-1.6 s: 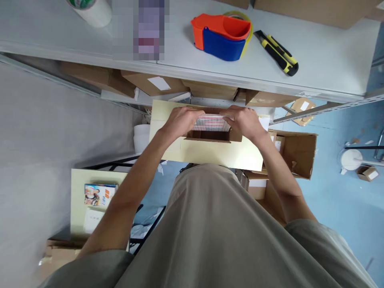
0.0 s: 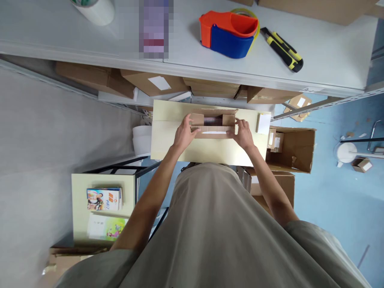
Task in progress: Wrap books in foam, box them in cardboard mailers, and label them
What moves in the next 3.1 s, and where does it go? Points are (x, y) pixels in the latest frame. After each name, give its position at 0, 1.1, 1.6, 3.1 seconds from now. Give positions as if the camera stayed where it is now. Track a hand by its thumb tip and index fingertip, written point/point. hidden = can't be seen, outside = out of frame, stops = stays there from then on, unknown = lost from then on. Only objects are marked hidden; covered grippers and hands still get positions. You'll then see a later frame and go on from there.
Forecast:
small cardboard mailer box: (212, 126) (210, 130) (207, 132) (203, 134)
orange and blue tape dispenser: (229, 34) (229, 34) (229, 34) (200, 137)
left hand: (201, 129)/(195, 115) (188, 128)/(189, 127) (187, 131)/(189, 131) (201, 151)/(199, 150)
right hand: (228, 131)/(231, 119) (229, 129)/(227, 126) (227, 132)/(225, 129) (198, 144)/(201, 142)

